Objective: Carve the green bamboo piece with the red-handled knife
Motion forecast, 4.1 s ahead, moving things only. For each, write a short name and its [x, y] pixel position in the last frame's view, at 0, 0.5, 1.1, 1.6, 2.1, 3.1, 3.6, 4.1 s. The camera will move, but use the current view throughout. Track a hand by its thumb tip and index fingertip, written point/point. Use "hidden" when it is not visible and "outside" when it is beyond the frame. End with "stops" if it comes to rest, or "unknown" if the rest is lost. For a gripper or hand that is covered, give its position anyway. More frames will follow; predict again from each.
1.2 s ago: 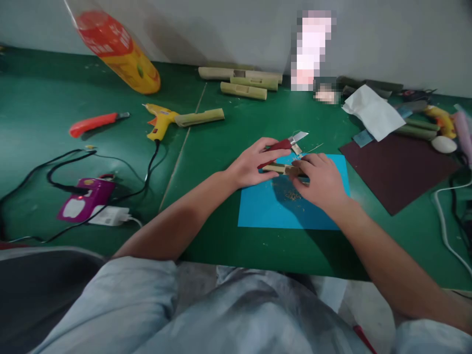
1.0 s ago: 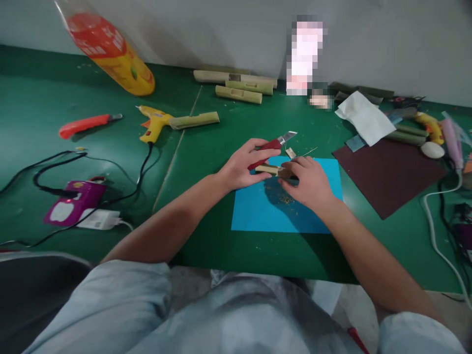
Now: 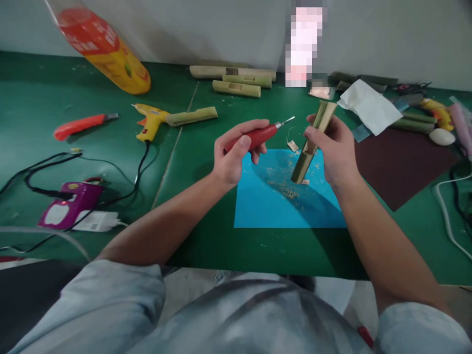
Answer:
red-handled carving knife: [258, 136] [261, 136] [261, 142] [261, 141] [259, 146] [270, 148] hidden hidden
green bamboo tube with notch: [313, 143] [308, 140] [304, 149] [311, 148] [313, 147] [320, 168] [317, 171] [312, 169]
left hand: [248, 142]/[266, 121] [263, 146]/[272, 125] [267, 149]/[276, 131] [266, 145]/[265, 130] [262, 153]/[262, 137] [274, 157]/[277, 140] unknown
right hand: [305, 127]/[308, 122] [299, 132]/[302, 124] [293, 140]/[299, 136] [299, 137]/[305, 137] [308, 130]/[312, 125] [326, 105]/[315, 135] [325, 119]/[309, 136] [314, 125]/[306, 139]

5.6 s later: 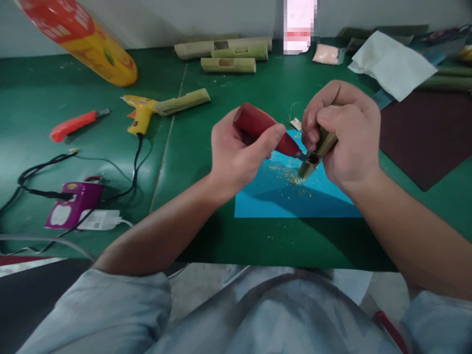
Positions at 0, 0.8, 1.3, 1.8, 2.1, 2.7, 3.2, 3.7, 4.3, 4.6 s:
red-handled carving knife: [273, 133] [292, 188] [280, 182] [278, 176] [272, 176] [276, 173] [277, 174] [271, 174] [273, 176] [274, 177]
green bamboo tube with notch: [319, 148] [317, 143] [313, 145] [309, 143] [311, 145] [313, 142] [311, 145] [310, 145] [318, 141] [323, 138]
left hand: [288, 134]/[274, 129] [302, 203]/[295, 192] [277, 198]/[291, 174] [287, 194]/[292, 171] [276, 195]/[287, 172] [272, 193]/[285, 174] [276, 189]/[293, 167] [273, 191]/[286, 169] [274, 181]/[289, 164] [274, 180]/[293, 165]
right hand: [307, 108]/[312, 127] [318, 106]/[304, 109] [303, 113]/[290, 122] [293, 93]/[309, 134] [287, 94]/[308, 135] [308, 60]/[309, 138] [310, 86]/[314, 138] [301, 86]/[311, 146] [305, 92]/[324, 131] [317, 88]/[336, 124]

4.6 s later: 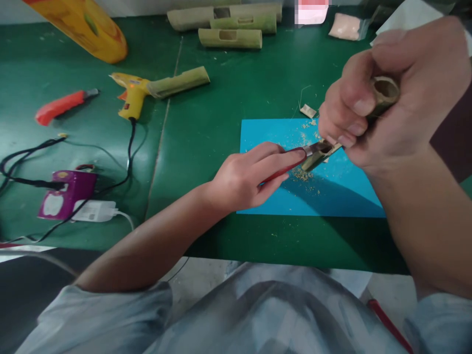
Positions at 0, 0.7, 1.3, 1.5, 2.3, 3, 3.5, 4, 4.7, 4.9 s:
red-handled carving knife: [283, 171] [282, 161] [281, 162] [283, 163] [292, 175] [289, 174] [286, 173] [297, 202] [289, 200] [289, 192]
green bamboo tube with notch: [351, 126] [351, 129] [356, 128] [355, 128] [356, 124] [359, 131] [356, 134] stops
left hand: [283, 174]/[306, 158] [285, 172]/[300, 149] [286, 173]/[297, 155] [290, 174]/[298, 152] [301, 195]/[309, 160] unknown
right hand: [351, 58]/[376, 107] [358, 56]/[375, 110] [352, 55]/[390, 108] [351, 57]/[382, 109] [332, 65]/[352, 126] [343, 34]/[350, 130] [338, 56]/[344, 140] [333, 64]/[350, 140] [333, 68]/[351, 140] [305, 68]/[320, 127]

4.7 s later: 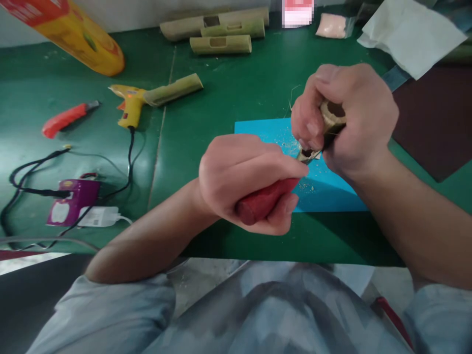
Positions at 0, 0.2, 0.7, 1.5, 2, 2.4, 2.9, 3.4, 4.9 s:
red-handled carving knife: [271, 197] [271, 189] [270, 185] [255, 134] [266, 163] [271, 169] [278, 174] [278, 172] [286, 170]
green bamboo tube with notch: [325, 133] [325, 133] [325, 132] [325, 132] [328, 133] [328, 132] [331, 127] [333, 125] [341, 123]
left hand: [296, 193]/[308, 192] [293, 182]/[306, 191] [292, 185]/[300, 174] [273, 131]/[267, 127] [270, 173]/[288, 164] [281, 177]/[290, 169] [285, 186]/[295, 167] [286, 182]/[292, 165] [293, 168]/[296, 160]
right hand: [299, 71]/[323, 137] [270, 74]/[294, 126] [289, 68]/[309, 130] [307, 68]/[324, 141] [266, 80]/[298, 125] [303, 75]/[332, 139] [320, 65]/[333, 132] [315, 74]/[338, 127] [337, 47]/[333, 116]

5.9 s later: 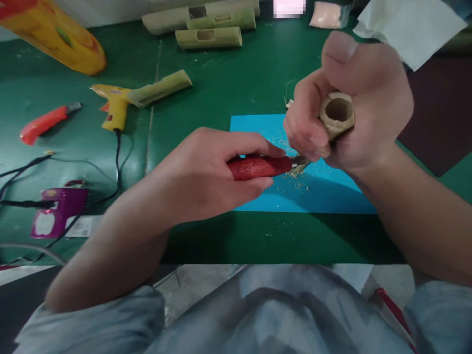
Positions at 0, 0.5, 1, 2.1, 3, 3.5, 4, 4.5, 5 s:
red-handled carving knife: [263, 167] [268, 171] [274, 177] [256, 168] [274, 177] [268, 187] [266, 184] [281, 189] [278, 176]
left hand: [271, 179]/[287, 166] [279, 183]/[289, 164] [283, 188]/[290, 167] [262, 176]/[276, 166] [275, 186]/[292, 170] [265, 190]/[297, 175] [266, 197]/[294, 176] [277, 194]/[304, 164] [283, 184]/[301, 157]
right hand: [295, 44]/[330, 141] [307, 41]/[351, 114] [317, 38]/[344, 113] [306, 33]/[351, 123] [312, 51]/[337, 124] [317, 47]/[330, 142] [312, 56]/[321, 141] [320, 54]/[327, 129] unknown

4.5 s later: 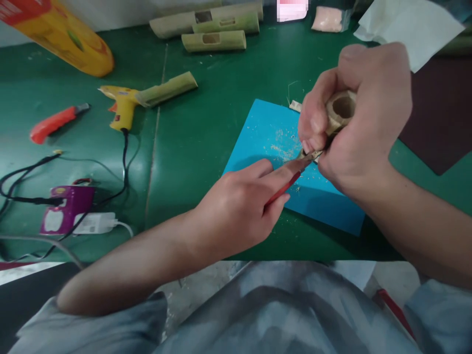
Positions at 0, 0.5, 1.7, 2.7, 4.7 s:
red-handled carving knife: [285, 187] [282, 174] [269, 177] [274, 165] hidden
green bamboo tube with notch: [330, 127] hidden [326, 137] [321, 134] [316, 139]
left hand: [281, 191]/[307, 162] [287, 181]/[304, 155] [267, 181]/[287, 170] [258, 180]/[279, 148] unknown

